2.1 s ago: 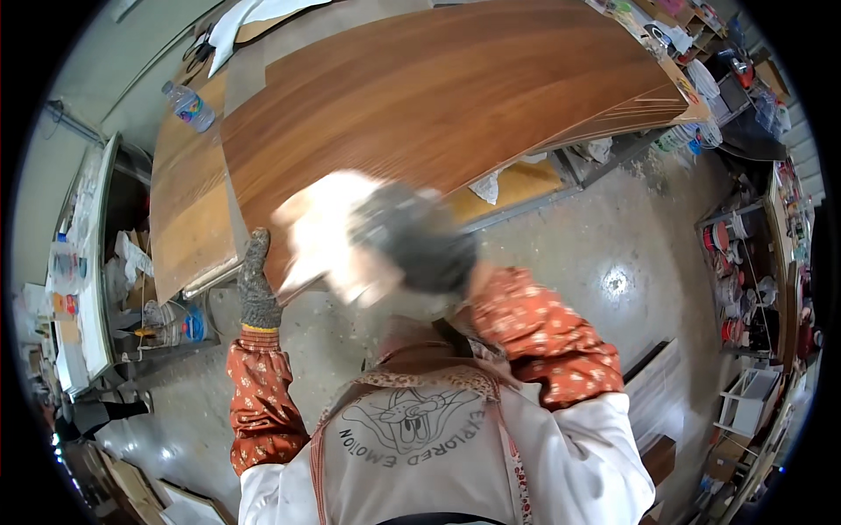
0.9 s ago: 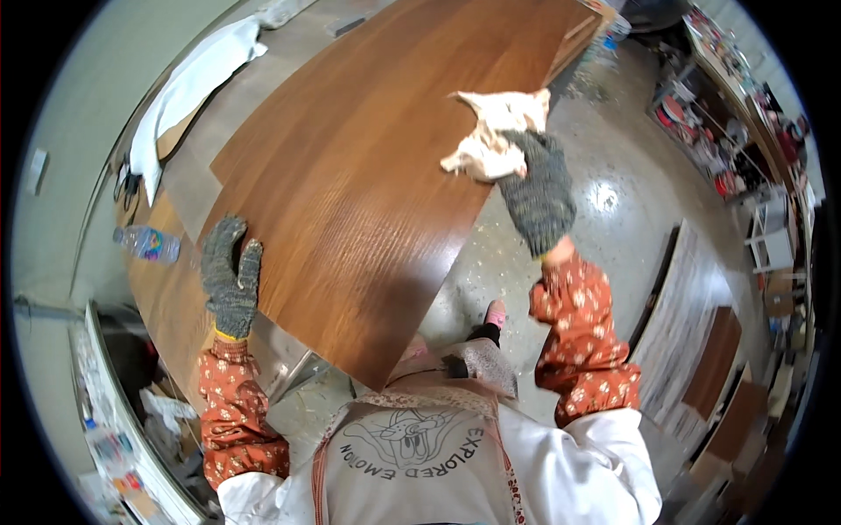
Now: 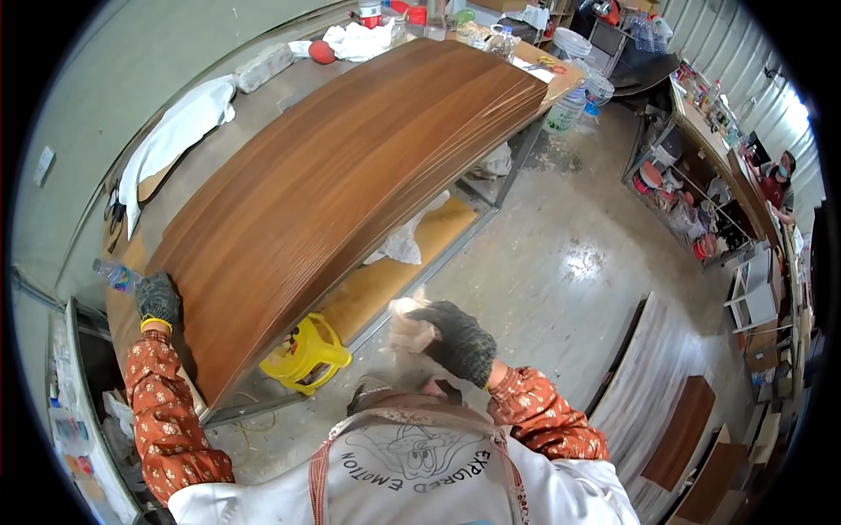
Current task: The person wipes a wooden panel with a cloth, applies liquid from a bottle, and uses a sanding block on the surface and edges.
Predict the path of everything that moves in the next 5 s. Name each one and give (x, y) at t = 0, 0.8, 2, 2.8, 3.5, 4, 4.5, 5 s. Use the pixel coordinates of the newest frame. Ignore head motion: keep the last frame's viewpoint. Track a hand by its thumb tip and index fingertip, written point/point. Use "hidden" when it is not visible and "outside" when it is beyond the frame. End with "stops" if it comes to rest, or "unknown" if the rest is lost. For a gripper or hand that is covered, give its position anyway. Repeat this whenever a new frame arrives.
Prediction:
stained beige cloth: (409, 328) (548, 195) (534, 70) (517, 85) (496, 70) (463, 120) (459, 127) (461, 140)
long brown wooden panel: (335, 177) (411, 123) stops
left hand: (169, 283)/(163, 277) (350, 85)/(339, 81) (455, 112)/(432, 96) (413, 151)/(394, 139) (518, 93)/(498, 84) (471, 128)/(453, 103) (474, 136)/(456, 111) (473, 144)/(453, 125)
right hand: (415, 346)/(403, 322) (553, 194)/(562, 173) (448, 47)/(440, 45) (527, 68)/(526, 57) (542, 79)/(525, 57) (488, 48)/(474, 38) (446, 60)/(428, 55) (432, 53)/(427, 45)

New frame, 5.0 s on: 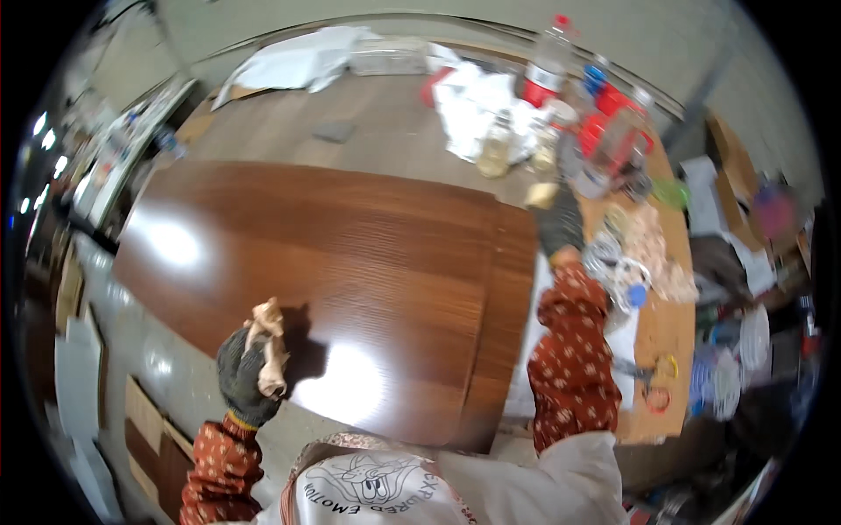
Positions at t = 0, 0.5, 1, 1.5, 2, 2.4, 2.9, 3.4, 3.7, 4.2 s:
stained beige cloth: (269, 346) (294, 353) (259, 344) (265, 352) (164, 331) (171, 347) (196, 357) (176, 334) (174, 341) (146, 337)
long brown wooden panel: (322, 276) (322, 276) (322, 276) (322, 276) (322, 276) (322, 276) (322, 276) (322, 276) (289, 263) (310, 300)
yellow sanding block: (541, 196) (527, 154) (469, 246) (294, 196) (282, 205) (277, 207) (283, 209) (284, 225) (180, 225) (172, 232)
left hand: (282, 362)/(262, 330) (301, 376)/(294, 350) (269, 360)/(254, 336) (266, 378)/(244, 352) (173, 337)/(154, 322) (183, 368)/(161, 340) (207, 379)/(188, 357) (176, 352)/(162, 342) (167, 352)/(158, 334) (138, 339)/(146, 318)
right hand: (541, 201)/(553, 183) (539, 169)/(535, 144) (480, 275)/(484, 217) (313, 186)/(304, 190) (305, 187)/(288, 182) (297, 191)/(284, 184) (307, 191)/(287, 194) (323, 218)/(312, 199) (186, 218)/(203, 200) (181, 235)/(199, 210)

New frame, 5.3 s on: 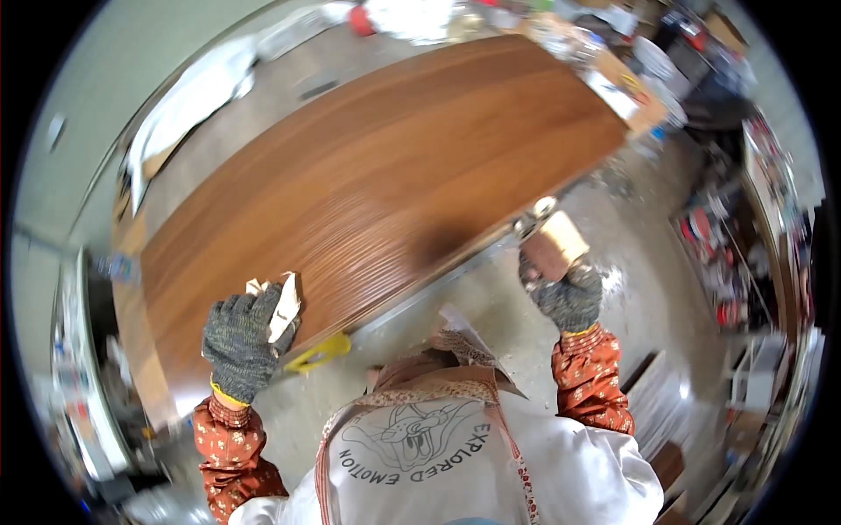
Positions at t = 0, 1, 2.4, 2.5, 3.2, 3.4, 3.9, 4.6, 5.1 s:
stained beige cloth: (280, 304) (361, 60) (436, 65) (436, 63) (432, 66) (438, 58) (446, 52) (433, 58) (418, 75)
yellow sanding block: (555, 244) (654, 214) (582, 107) (586, 123) (585, 112) (574, 73) stops
flat dark scraper blade: hidden (480, 26) (480, 26) (480, 26) (480, 26) (480, 26) hidden hidden (510, 104)
left hand: (282, 318)/(276, 288) (371, 60)/(354, 59) (449, 80)/(432, 57) (448, 74)/(428, 55) (447, 79)/(427, 58) (450, 70)/(433, 49) (455, 59)/(438, 44) (439, 71)/(426, 46) (419, 79)/(405, 61)
right hand: (580, 269)/(544, 218) (663, 227)/(649, 212) (598, 121)/(580, 105) (595, 133)/(577, 117) (595, 121)/(586, 111) (595, 69)/(586, 59) (464, 46)/(464, 45) (469, 48)/(463, 49) (545, 87)/(522, 91)

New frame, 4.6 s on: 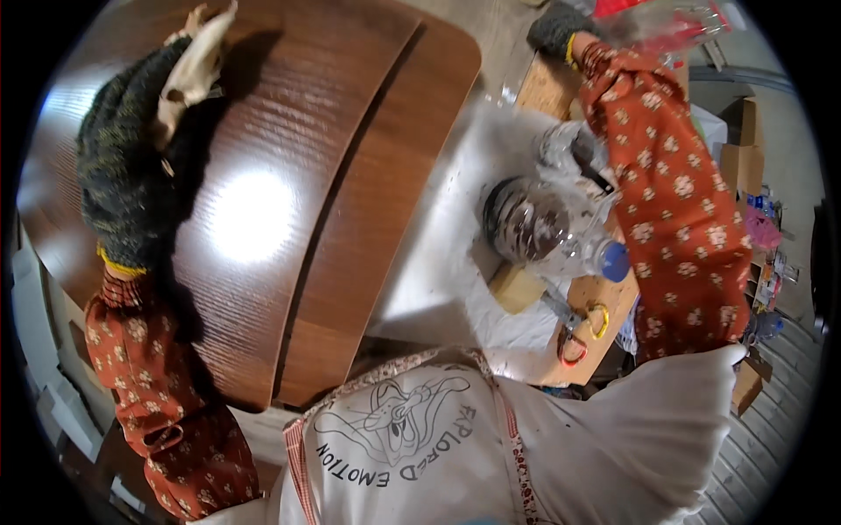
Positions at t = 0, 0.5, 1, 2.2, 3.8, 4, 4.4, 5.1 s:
stained beige cloth: (195, 68) (171, 86) (75, 169) (402, 74) (478, 62) (495, 69) (241, 3) (154, 340)
flat dark scraper blade: hidden (412, 179) hidden (507, 241) (364, 268) (406, 265) (514, 258) (159, 233)
left hand: (191, 104)/(182, 42) (169, 95)/(157, 55) (210, 65)/(193, 16) (422, 57)/(498, 121) (472, 163)/(484, 147) (483, 174)/(491, 157) (180, 13)/outside (163, 345)/(150, 334)
right hand: (537, 48)/(534, 41) (458, 239)/(430, 196) (413, 281)/(417, 276) (493, 276)/(507, 264) (373, 325)/(374, 301) (417, 336)/(416, 318) (513, 316)/(512, 287) (137, 347)/(129, 321)

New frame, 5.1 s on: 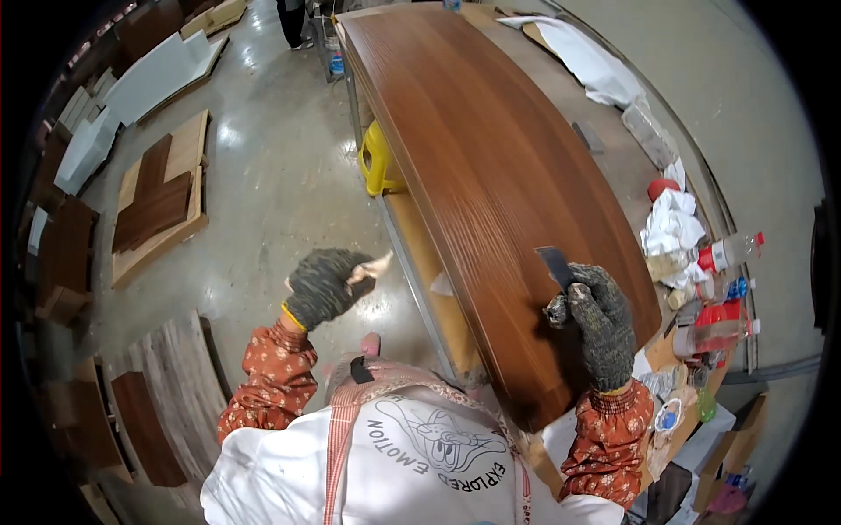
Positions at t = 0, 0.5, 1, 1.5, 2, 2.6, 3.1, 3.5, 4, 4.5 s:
stained beige cloth: (369, 269) (326, 250) (313, 218) (332, 179) (336, 154) (333, 152) (326, 149) (317, 152) (326, 148) (324, 134)
flat dark scraper blade: (555, 266) (466, 148) (441, 148) (388, 85) (388, 85) (389, 87) (385, 83) (389, 86) (389, 80) hidden
left hand: (375, 282)/(369, 263) (330, 259)/(329, 241) (321, 222)/(318, 209) (335, 184)/(336, 174) (336, 159)/(342, 148) (332, 155)/(336, 146) (326, 152)/(329, 143) (321, 152)/(321, 149) (332, 149)/(332, 146) (321, 134)/(325, 123)
right hand: (573, 288)/(562, 274) (473, 161)/(476, 144) (467, 156)/(452, 134) (411, 102)/(397, 84) (401, 102)/(401, 91) (405, 109)/(395, 83) (402, 97)/(393, 79) (413, 95)/(400, 80) (399, 88)/(393, 76) (404, 96)/(397, 82)

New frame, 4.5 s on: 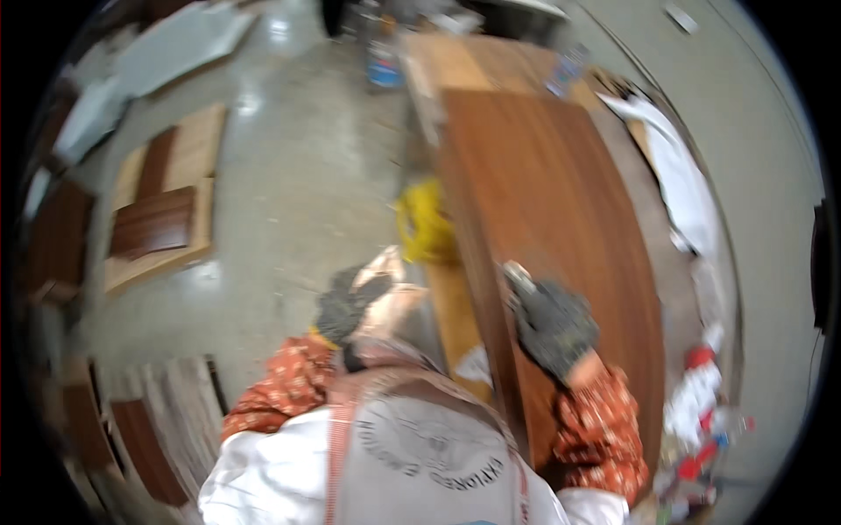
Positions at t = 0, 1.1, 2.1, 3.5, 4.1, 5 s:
stained beige cloth: (389, 291) (503, 230) (524, 206) (535, 403) (478, 354) (510, 262)
small bottle of yellowish liquid: (680, 447) (680, 447) (680, 447) (661, 423) (612, 486) (595, 324)
left hand: (386, 291)/(389, 269) (510, 246)/(505, 220) (499, 220)/(535, 186) (509, 422)/(548, 405) (458, 367)/(469, 343) (493, 273)/(509, 250)
right hand: (520, 304)/(513, 271) (573, 278)/(577, 259) outside/(612, 524) (669, 414)/(681, 409) (589, 474)/(631, 446) (560, 313)/(614, 271)

